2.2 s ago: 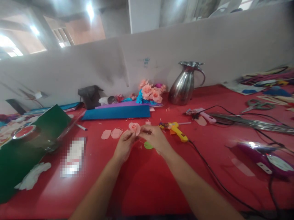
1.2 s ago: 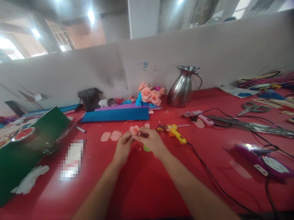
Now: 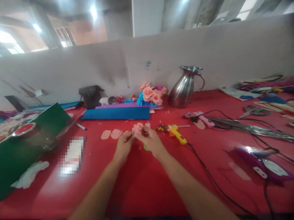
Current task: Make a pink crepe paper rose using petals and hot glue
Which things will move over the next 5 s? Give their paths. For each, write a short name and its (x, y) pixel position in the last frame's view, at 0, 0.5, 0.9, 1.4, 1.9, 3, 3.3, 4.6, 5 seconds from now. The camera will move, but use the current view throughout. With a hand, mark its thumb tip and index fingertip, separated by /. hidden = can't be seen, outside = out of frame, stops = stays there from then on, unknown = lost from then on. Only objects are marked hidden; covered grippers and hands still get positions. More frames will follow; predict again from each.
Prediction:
pink crepe paper rose: (138, 128) (138, 130) (140, 130) (134, 129) (136, 130) (139, 132) (138, 130) (139, 133) (140, 134)
right hand: (135, 134)/(137, 133) (134, 137)/(135, 133) (134, 137)/(135, 135) (141, 130)/(139, 128) (140, 130)/(140, 132) (144, 128)/(143, 131) (146, 125)/(144, 130) (142, 128)/(143, 132) (142, 128)/(143, 133)

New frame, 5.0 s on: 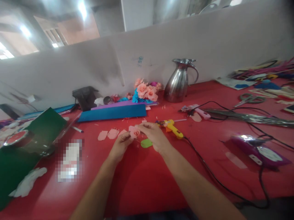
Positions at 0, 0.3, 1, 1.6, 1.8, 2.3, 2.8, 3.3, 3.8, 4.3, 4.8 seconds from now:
pink crepe paper rose: (135, 132) (133, 131) (132, 129) (130, 127) (109, 119) (95, 118) (108, 122) (109, 126) (107, 128) (111, 129) (112, 127)
left hand: (135, 136)/(138, 135) (133, 135)/(135, 135) (132, 134)/(134, 131) (129, 132)/(131, 132) (112, 126)/(112, 128) (97, 127)/(98, 128) (110, 128)/(109, 130) (112, 130)/(110, 132) (116, 133)/(115, 133) (116, 133)/(114, 134) (117, 134)/(116, 135)
right hand: (136, 125)/(137, 130) (137, 126)/(136, 124) (135, 127)/(136, 122) (137, 127)/(137, 121) (135, 128)/(135, 125) (122, 134)/(121, 135) (124, 134)/(122, 135) (125, 134)/(123, 135) (124, 130)/(123, 132) stops

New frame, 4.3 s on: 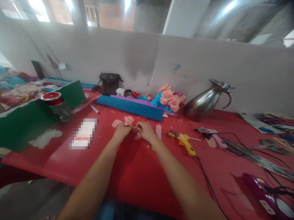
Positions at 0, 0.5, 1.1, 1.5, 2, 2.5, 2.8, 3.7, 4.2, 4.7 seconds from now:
pink crepe paper rose: (129, 121) (130, 120) (128, 119) (127, 118) (128, 119) (131, 120) (131, 119) (141, 129) (147, 136) (147, 136)
pink crepe paper petal: hidden hidden hidden hidden hidden (142, 122) (145, 120) (151, 150) (146, 157) (144, 157)
yellow hot glue gun: (185, 141) (185, 141) (185, 141) (185, 141) (185, 141) (185, 141) (185, 141) (185, 141) (186, 140) (201, 159)
left hand: (132, 127)/(130, 127) (132, 129)/(131, 128) (133, 128)/(134, 130) (135, 129)/(134, 130) (135, 129)/(135, 130) (134, 131)/(132, 131) (132, 130)/(132, 128) (150, 147)/(149, 145) (146, 155)/(144, 152) (144, 155)/(143, 152)
right hand: (138, 128)/(137, 129) (139, 127)/(139, 128) (139, 128)/(139, 128) (140, 128)/(139, 128) (140, 128)/(139, 128) (142, 121)/(144, 123) (146, 119)/(147, 121) (165, 146)/(163, 143) (185, 149)/(184, 146) (195, 166)/(193, 162)

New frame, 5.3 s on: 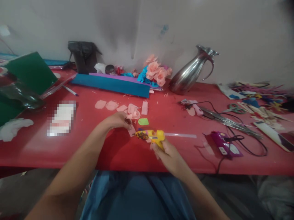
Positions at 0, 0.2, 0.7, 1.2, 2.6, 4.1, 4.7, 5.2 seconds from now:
pink crepe paper rose: (133, 112) (133, 112) (134, 112) (134, 112) (132, 110) (133, 100) (135, 102) (137, 102)
pink crepe paper petal: (131, 131) (131, 131) (131, 131) (132, 131) (134, 121) (147, 101) stops
yellow hot glue gun: (156, 137) (154, 137) (153, 137) (154, 135) (169, 112) (174, 112) stops
left hand: (131, 129)/(131, 127) (131, 129)/(132, 127) (131, 131)/(132, 127) (131, 130)/(132, 125) (132, 121)/(130, 119) (138, 107)/(140, 110) (139, 109)/(139, 114) (141, 110)/(141, 112)
right hand: (152, 142)/(152, 146) (150, 142)/(149, 141) (149, 142)/(149, 141) (150, 140)/(149, 137) (166, 110)/(168, 113) (151, 99)/(149, 100) (148, 100)/(144, 101) (147, 101)/(143, 100)

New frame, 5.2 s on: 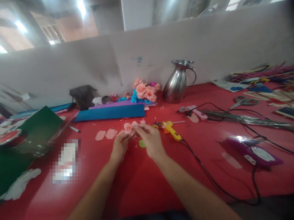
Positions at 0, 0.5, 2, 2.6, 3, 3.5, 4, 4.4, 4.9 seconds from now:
right hand: (135, 126)/(132, 126) (136, 129)/(132, 128) (132, 134)/(130, 132) (133, 131)/(133, 133) (135, 132)/(133, 130) (131, 133)/(131, 132) (130, 134)/(131, 133) (131, 135)/(132, 135) (129, 136)/(130, 128)

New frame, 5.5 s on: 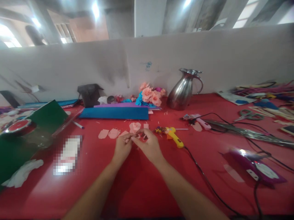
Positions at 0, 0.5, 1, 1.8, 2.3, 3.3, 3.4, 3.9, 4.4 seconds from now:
pink crepe paper rose: (135, 127) (134, 128) (136, 127) (134, 133) (136, 134) (137, 134) (137, 134) (136, 133) (137, 135)
right hand: (135, 137)/(136, 134) (136, 134)/(136, 134) (137, 134)/(137, 137) (135, 136)/(138, 137) (142, 131)/(142, 136) (142, 131)/(142, 133) (142, 131)/(142, 133) (148, 128)/(147, 130) (143, 131)/(141, 133)

